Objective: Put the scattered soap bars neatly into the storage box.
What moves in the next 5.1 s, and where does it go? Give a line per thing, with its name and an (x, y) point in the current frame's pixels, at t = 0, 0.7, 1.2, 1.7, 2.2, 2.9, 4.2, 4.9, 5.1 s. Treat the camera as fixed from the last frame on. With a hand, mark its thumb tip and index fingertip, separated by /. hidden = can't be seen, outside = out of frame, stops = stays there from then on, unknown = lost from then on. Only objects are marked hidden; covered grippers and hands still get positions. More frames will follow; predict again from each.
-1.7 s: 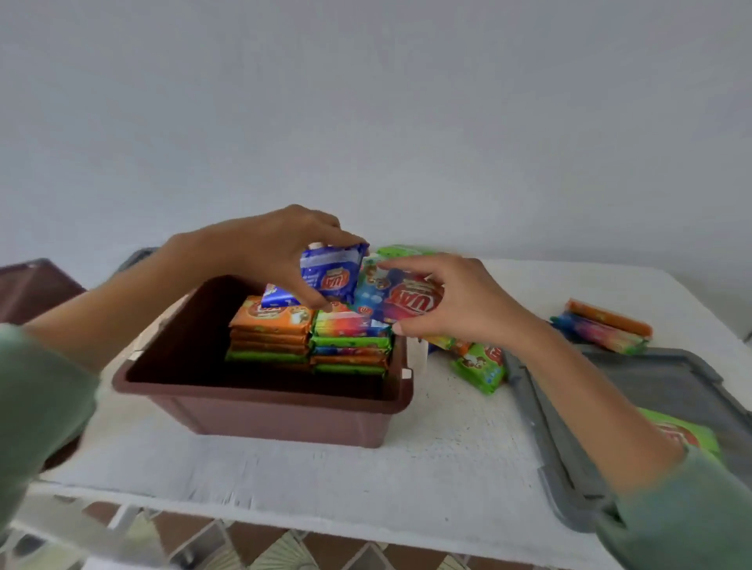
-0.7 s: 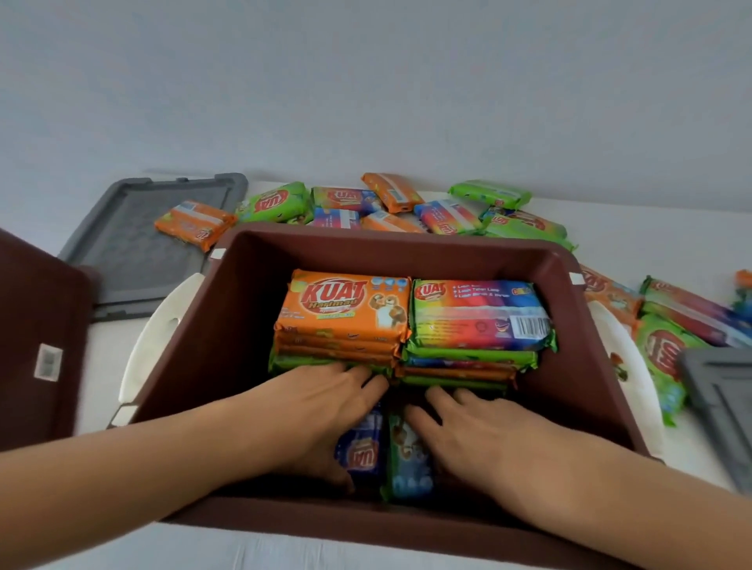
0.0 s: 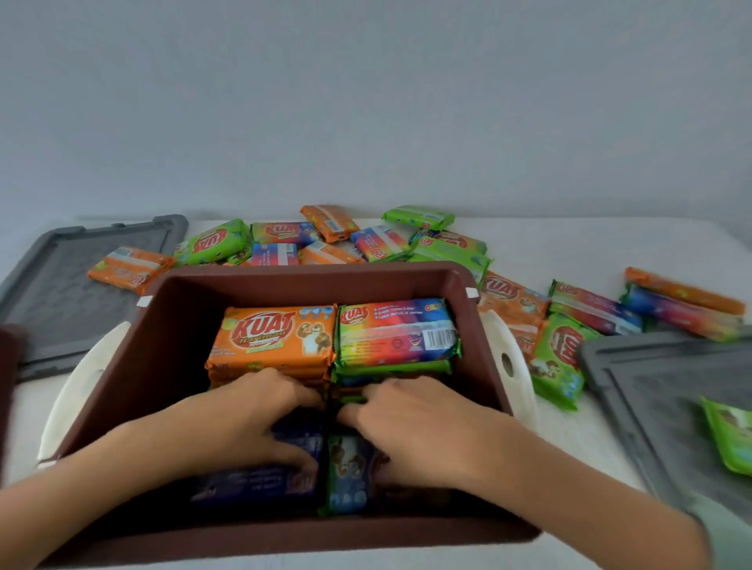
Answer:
blue soap bar: (261, 476) hidden hidden (266, 459) (266, 459) hidden hidden hidden hidden
rainbow soap bar: (370, 476) hidden hidden (395, 466) (395, 466) hidden hidden hidden hidden
orange soap bar: hidden (498, 326) (503, 328) (631, 269) (339, 321) (255, 478) stops
green soap bar: (733, 435) (733, 435) (747, 454) (725, 346) (500, 347) (387, 458) (395, 472) stops
orange soap bar: (684, 290) (684, 290) (684, 290) (684, 290) (684, 290) (684, 290) (684, 290) (655, 284) (647, 288)
left hand: (335, 491)/(351, 416) (548, 364)/(578, 317) (520, 363)/(550, 331) (631, 293)/(639, 226) (404, 376)/(414, 254) (300, 499)/(327, 421) (341, 441)/(348, 413) (466, 293)/(495, 241) (442, 297)/(476, 254)
right hand: (363, 451)/(337, 405) (741, 445)/(680, 360) outside/(694, 387) (718, 385)/(657, 276) (480, 443)/(375, 271) (345, 494)/(306, 423) (381, 402)/(362, 357) (654, 287)/(642, 257) (654, 288)/(634, 264)

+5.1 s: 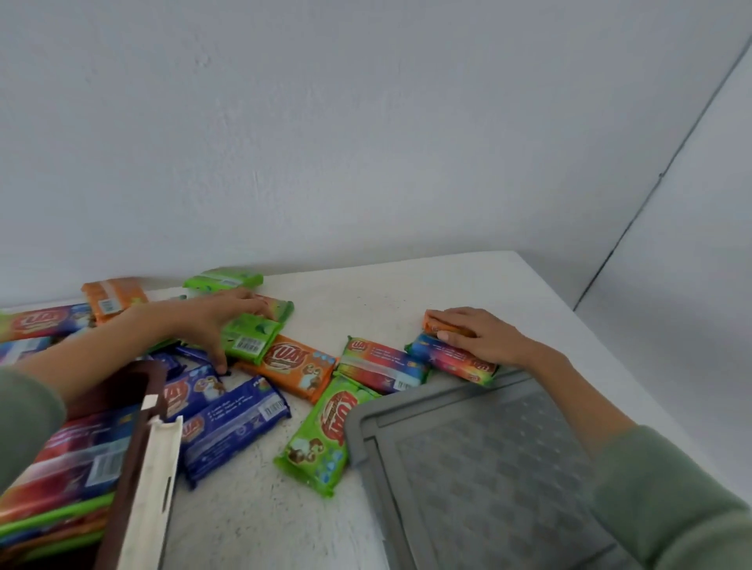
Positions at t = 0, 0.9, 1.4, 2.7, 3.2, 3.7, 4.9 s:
green soap bar: (241, 334) (101, 300) outside outside outside outside outside
orange soap bar: (452, 326) (290, 295) outside outside outside outside outside
orange soap bar: (290, 364) (290, 364) (290, 364) (290, 364) (290, 364) (290, 364) (297, 344)
rainbow soap bar: (452, 358) (452, 358) (452, 358) (452, 358) (452, 358) (452, 358) (435, 334)
left hand: (228, 374)/(275, 317) (98, 360)/(156, 267) outside outside outside (195, 363)/(231, 337) (303, 375)/(332, 329)
right hand: (437, 333)/(428, 307) (218, 324)/(200, 241) outside outside outside (227, 359)/(208, 302) (418, 349)/(404, 295)

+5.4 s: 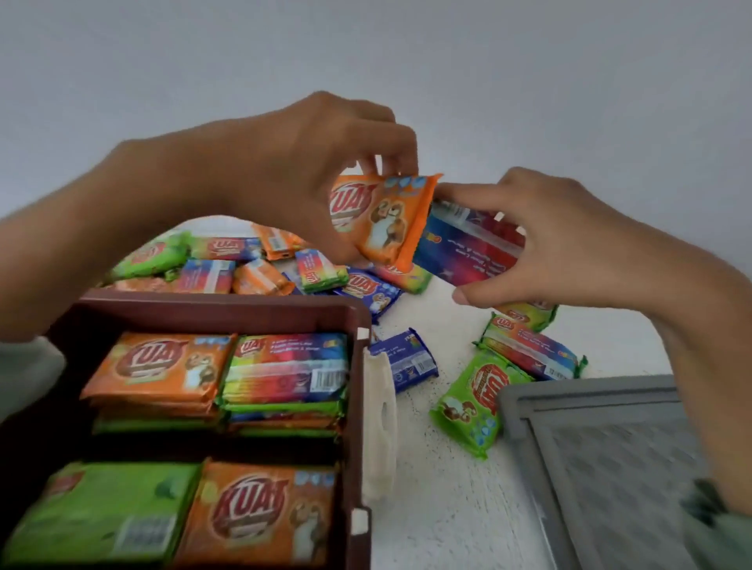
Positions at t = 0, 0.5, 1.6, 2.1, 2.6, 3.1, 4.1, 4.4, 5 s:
orange soap bar: (326, 371) (101, 479) (116, 503) (77, 518) stops
rainbow soap bar: (476, 253) (207, 487) (257, 512) (251, 510) stops
green soap bar: (368, 237) (368, 237) (368, 237) (368, 237) (368, 237) (368, 237) (369, 244) (372, 237) (256, 174)
rainbow soap bar: (531, 349) (531, 349) (531, 349) (531, 349) (531, 349) (522, 344) (509, 335) (502, 321) (393, 232)
right hand: (438, 302)/(407, 186) (184, 569)/(128, 407) (182, 561)/(206, 478) (298, 369)/(284, 297) (513, 341)/(496, 299) (510, 344)/(494, 299) (492, 348)/(470, 302) (481, 332)/(461, 286) (363, 267)/(323, 183)

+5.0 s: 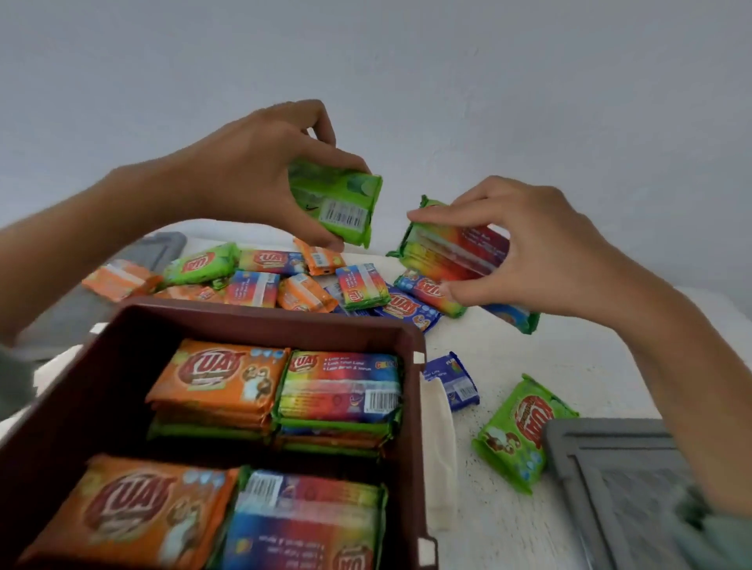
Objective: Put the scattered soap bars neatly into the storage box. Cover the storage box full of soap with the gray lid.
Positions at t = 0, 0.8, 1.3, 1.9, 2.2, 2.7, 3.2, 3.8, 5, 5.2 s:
green soap bar: (329, 200) (160, 502) (140, 515) (178, 480) (178, 480) (178, 480) (178, 480) (178, 480) hidden hidden
rainbow soap bar: (468, 264) (268, 535) (290, 537) (311, 531) (311, 531) (311, 531) (311, 531) (311, 531) hidden hidden
gray plastic lid: (640, 499) (640, 499) (640, 499) (640, 499) (640, 499) (676, 522) (721, 536) (557, 315) (279, 370) (282, 369)
left hand: (356, 237)/(369, 169) outside/(245, 448) outside/(233, 461) (303, 466)/(338, 415) (661, 478)/(659, 418) (662, 545)/(607, 466) outside/(624, 486) (387, 350)/(342, 275) (67, 366)/(93, 320) (54, 372)/(81, 315)
right hand: (431, 296)/(397, 213) outside/(176, 469) outside/(238, 469) (384, 469)/(368, 360) outside outside outside outside (375, 428)/(397, 370) (396, 429)/(419, 366)

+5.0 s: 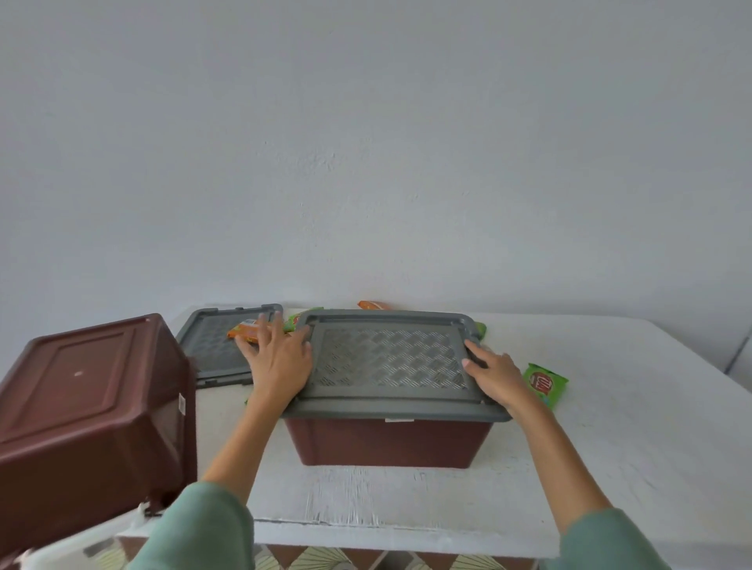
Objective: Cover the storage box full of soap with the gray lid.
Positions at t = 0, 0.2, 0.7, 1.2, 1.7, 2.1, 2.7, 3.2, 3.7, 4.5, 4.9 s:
gray plastic lid: (388, 360) (389, 361) (390, 360) (389, 362) (392, 362) (390, 361) (389, 360) (387, 365) (422, 339) (656, 294) (650, 309)
brown storage box with soap: (388, 433) (388, 433) (388, 433) (388, 433) (388, 433) (387, 435) (386, 437) (384, 447) (414, 430) (648, 367) (644, 380)
left hand: (304, 340)/(306, 322) (297, 344)/(298, 321) (302, 338)/(304, 319) (292, 334)/(295, 318) (302, 339)/(301, 316) (310, 334)/(306, 314) (309, 339)/(303, 316) (290, 352)/(278, 327) (336, 319)/(327, 289) (548, 285)/(531, 263) (555, 302)/(540, 282)
right hand: (462, 358)/(464, 338) (471, 361)/(474, 337) (470, 360)/(467, 330) (466, 343)/(475, 323) (464, 346)/(476, 325) (463, 346)/(474, 320) (462, 349)/(472, 320) (464, 357)/(472, 326) (492, 331)/(501, 304) (746, 284)/(700, 264) (732, 301)/(683, 287)

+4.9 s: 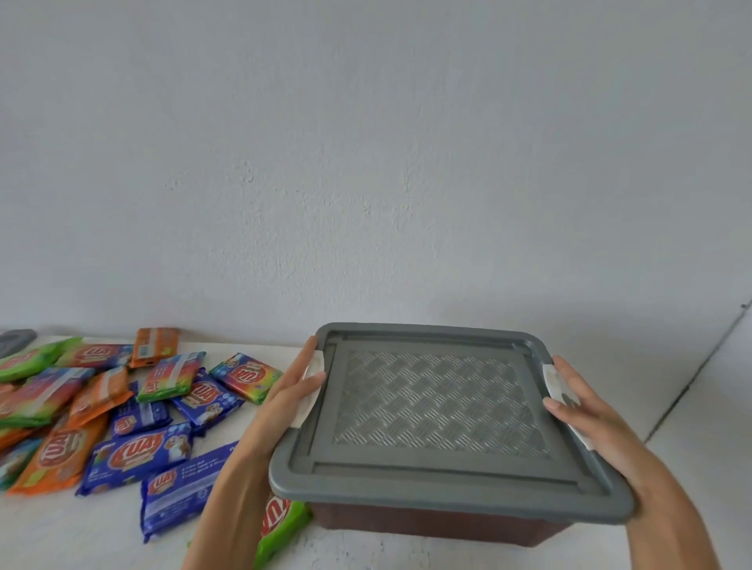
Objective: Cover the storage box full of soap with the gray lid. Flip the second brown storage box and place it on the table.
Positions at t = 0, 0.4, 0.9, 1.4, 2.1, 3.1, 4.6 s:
gray plastic lid: (441, 408) (444, 400) (446, 392) (431, 334) (424, 336) hidden (123, 410)
brown storage box with soap: (435, 519) (433, 512) (434, 509) (425, 417) (427, 407) hidden (118, 501)
empty brown storage box: hidden hidden hidden hidden hidden outside (193, 416)
left hand: (323, 371)/(319, 331) (326, 366)/(324, 327) (336, 369)/(331, 325) (347, 321)/(345, 297) (352, 318)/(347, 303) outside outside
right hand: (563, 420)/(542, 347) (532, 386)/(541, 340) (536, 402)/(535, 355) (513, 341)/(509, 313) (513, 331)/(511, 307) outside outside

